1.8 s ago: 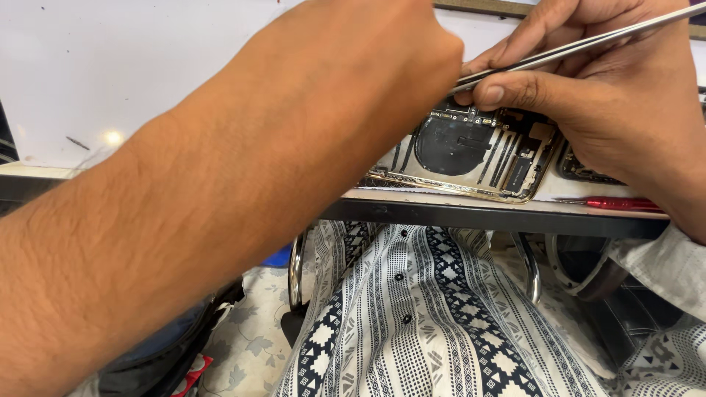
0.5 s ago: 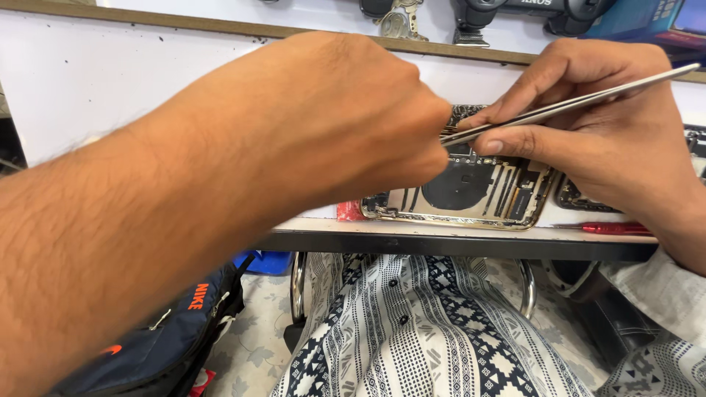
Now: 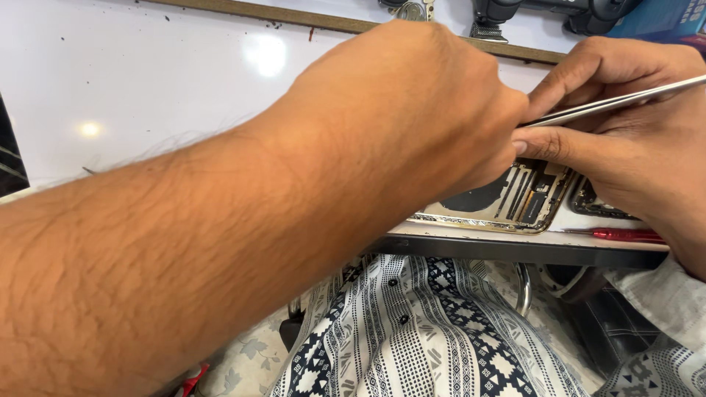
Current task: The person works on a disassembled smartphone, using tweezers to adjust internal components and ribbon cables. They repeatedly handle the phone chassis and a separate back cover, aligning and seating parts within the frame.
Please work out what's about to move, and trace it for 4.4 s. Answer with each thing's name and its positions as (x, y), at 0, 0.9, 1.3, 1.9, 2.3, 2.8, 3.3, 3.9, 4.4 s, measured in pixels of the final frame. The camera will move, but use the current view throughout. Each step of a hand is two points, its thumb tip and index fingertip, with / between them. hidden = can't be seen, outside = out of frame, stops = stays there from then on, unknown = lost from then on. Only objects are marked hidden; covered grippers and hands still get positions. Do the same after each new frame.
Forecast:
metal tweezers: (607, 105) (580, 111) (560, 116) (558, 120) (551, 122) (537, 124) (534, 129) (551, 118) (559, 109)
gold-edged phone chassis: (485, 193) (485, 193) (469, 172) (468, 172) (468, 171) (470, 173) (475, 182) (478, 179) (475, 174)
left hand: (362, 143)/(378, 136) (362, 185)/(374, 138) (392, 222)/(380, 169) (403, 224)/(381, 159) (398, 224)/(383, 154) (379, 203)/(368, 147) (370, 160)/(360, 131) (359, 205)/(351, 210) (328, 164)/(319, 182)

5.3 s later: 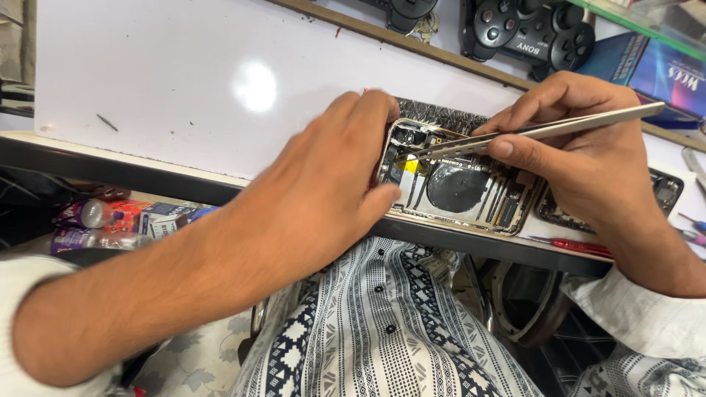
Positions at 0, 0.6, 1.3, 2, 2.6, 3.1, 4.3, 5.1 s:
metal tweezers: (538, 131) (609, 184) (440, 215) (449, 228) (483, 172) (497, 148) (612, 86) (560, 74)
gold-edged phone chassis: (458, 179) (458, 180) (455, 192) (449, 194) (457, 178) (462, 161) (459, 158) (459, 155)
small dark logic board: (461, 150) (461, 150) (461, 150) (461, 150) (461, 150) hidden (473, 139) (450, 173)
left hand: (390, 191)/(382, 127) (379, 221)/(396, 118) (376, 205)/(391, 138) (383, 218)/(392, 132) (371, 198)/(387, 115) (364, 188)/(384, 114) (397, 125)/(403, 97) (398, 115)/(399, 87)
right hand: (498, 142)/(514, 133) (610, 174)/(590, 184) (425, 182)/(440, 179) (424, 190)/(456, 191) (447, 221)/(487, 173) (448, 211)/(480, 134) (508, 157)/(592, 139) (499, 126)/(563, 114)

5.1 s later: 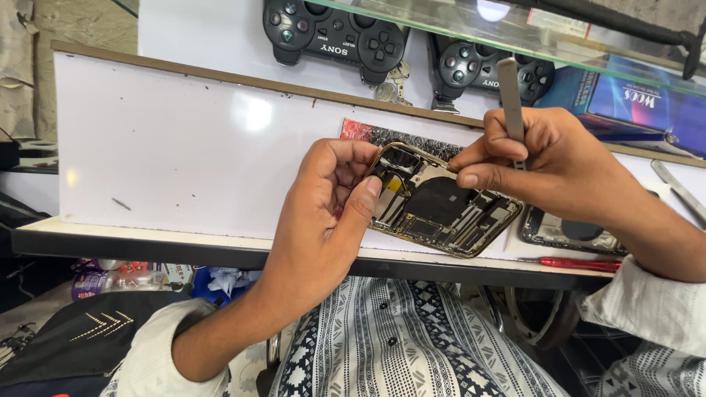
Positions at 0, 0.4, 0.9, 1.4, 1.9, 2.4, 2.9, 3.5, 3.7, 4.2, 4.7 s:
metal tweezers: (515, 132) (517, 144) (491, 244) (465, 242) (437, 243) (583, 153) hidden hidden hidden (538, 171) (523, 150)
gold-edged phone chassis: (439, 200) (437, 200) (431, 198) (425, 201) (429, 200) (431, 203) (432, 202) (432, 198) (431, 198) (419, 202) (411, 204)
small dark logic board: (426, 228) (426, 228) (429, 233) (425, 225) (430, 218) (522, 210) hidden hidden hidden hidden hidden
left hand: (377, 183)/(376, 157) (375, 183)/(375, 157) (379, 185)/(376, 159) (374, 184)/(372, 159) (373, 183)/(372, 159) (375, 180)/(373, 154) (373, 179)/(371, 151) (373, 177)/(368, 147) (372, 177)/(371, 147) (367, 188)/(366, 153) (359, 194)/(348, 142)
right hand: (469, 176)/(521, 166) (469, 173)/(516, 174) (457, 253)/(475, 224) (445, 251)/(459, 219) (432, 250)/(465, 238) (519, 232)/(560, 213) (689, 57)/(700, 56) (686, 71)/(701, 72) (667, 77)/(684, 76) (475, 210)/(535, 199) (526, 193)/(531, 168)

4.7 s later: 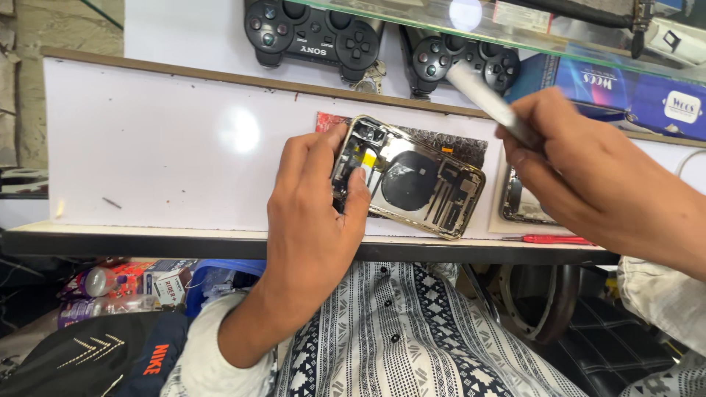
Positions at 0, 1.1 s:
metal tweezers: (510, 119) (463, 135)
right hand: (517, 162)/(519, 138) (535, 187)/(537, 159)

